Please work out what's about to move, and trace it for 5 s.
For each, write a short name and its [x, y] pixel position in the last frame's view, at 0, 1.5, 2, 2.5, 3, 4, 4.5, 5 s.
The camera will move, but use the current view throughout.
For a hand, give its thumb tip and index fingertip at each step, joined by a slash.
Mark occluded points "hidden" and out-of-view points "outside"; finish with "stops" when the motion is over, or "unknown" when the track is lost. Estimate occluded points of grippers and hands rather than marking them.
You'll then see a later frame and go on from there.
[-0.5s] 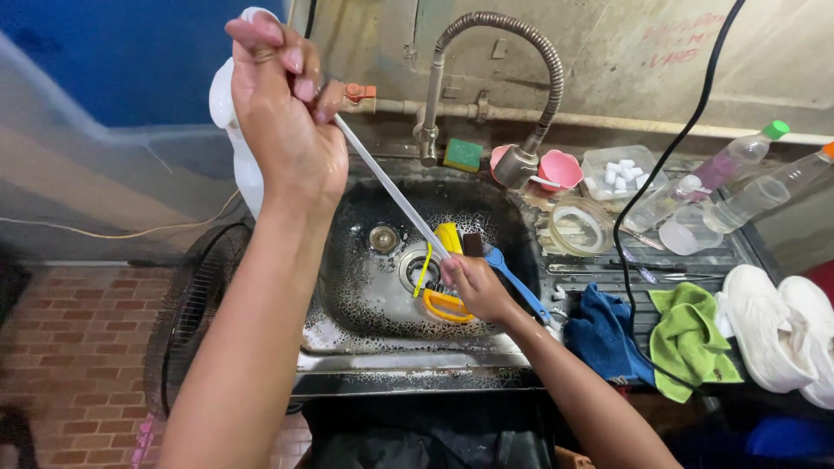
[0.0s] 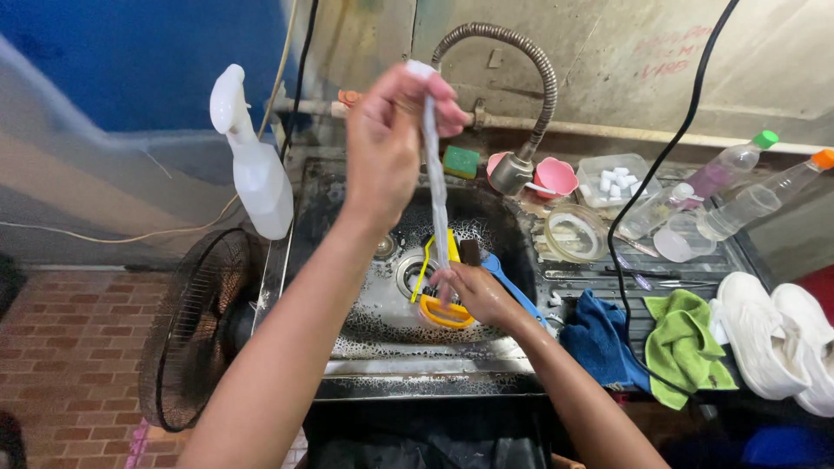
white shoelaces: [435, 180] [404, 198] [470, 225] [484, 203] [459, 204] [410, 244] [439, 239] [479, 258]
left hand: [417, 82]/[444, 95] [285, 99]/[316, 110] [396, 250]/[404, 239] [450, 189]/[466, 230] [439, 189]/[449, 231] [360, 182]/[376, 189] [387, 220]/[398, 229] [463, 247]/[476, 273]
right hand: [442, 272]/[440, 286] [503, 255]/[496, 280] [485, 181]/[494, 198] [523, 200]/[523, 211] [477, 244]/[455, 229] [425, 276]/[420, 301] [479, 252]/[479, 272] [494, 249]/[495, 264]

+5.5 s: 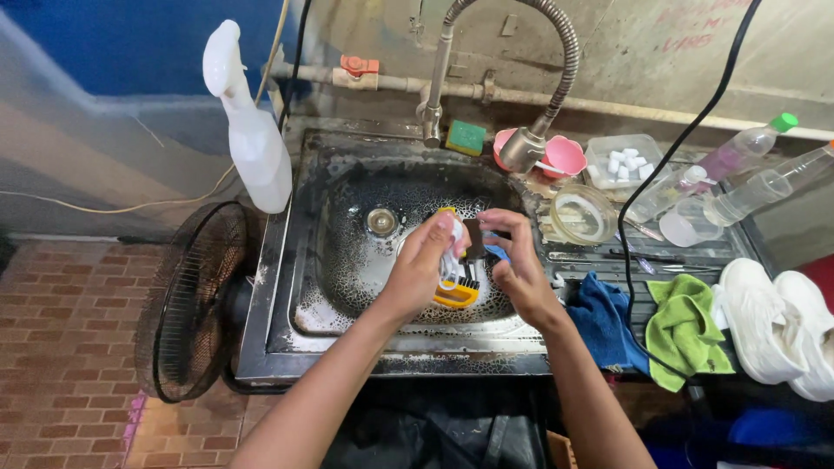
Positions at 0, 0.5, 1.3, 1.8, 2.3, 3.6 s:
white shoelaces: [452, 250] [470, 244] [440, 257] [441, 237] [446, 242] hidden
left hand: [447, 223]/[476, 250] [471, 233]/[470, 262] [427, 210]/[419, 211] [457, 244]/[449, 278] [430, 237]/[446, 246] [428, 245]/[446, 276]
right hand: [494, 266]/[476, 223] [445, 260]/[457, 205] [461, 253]/[458, 263] [458, 243]/[461, 247] [455, 243]/[454, 248] [457, 241]/[451, 243]

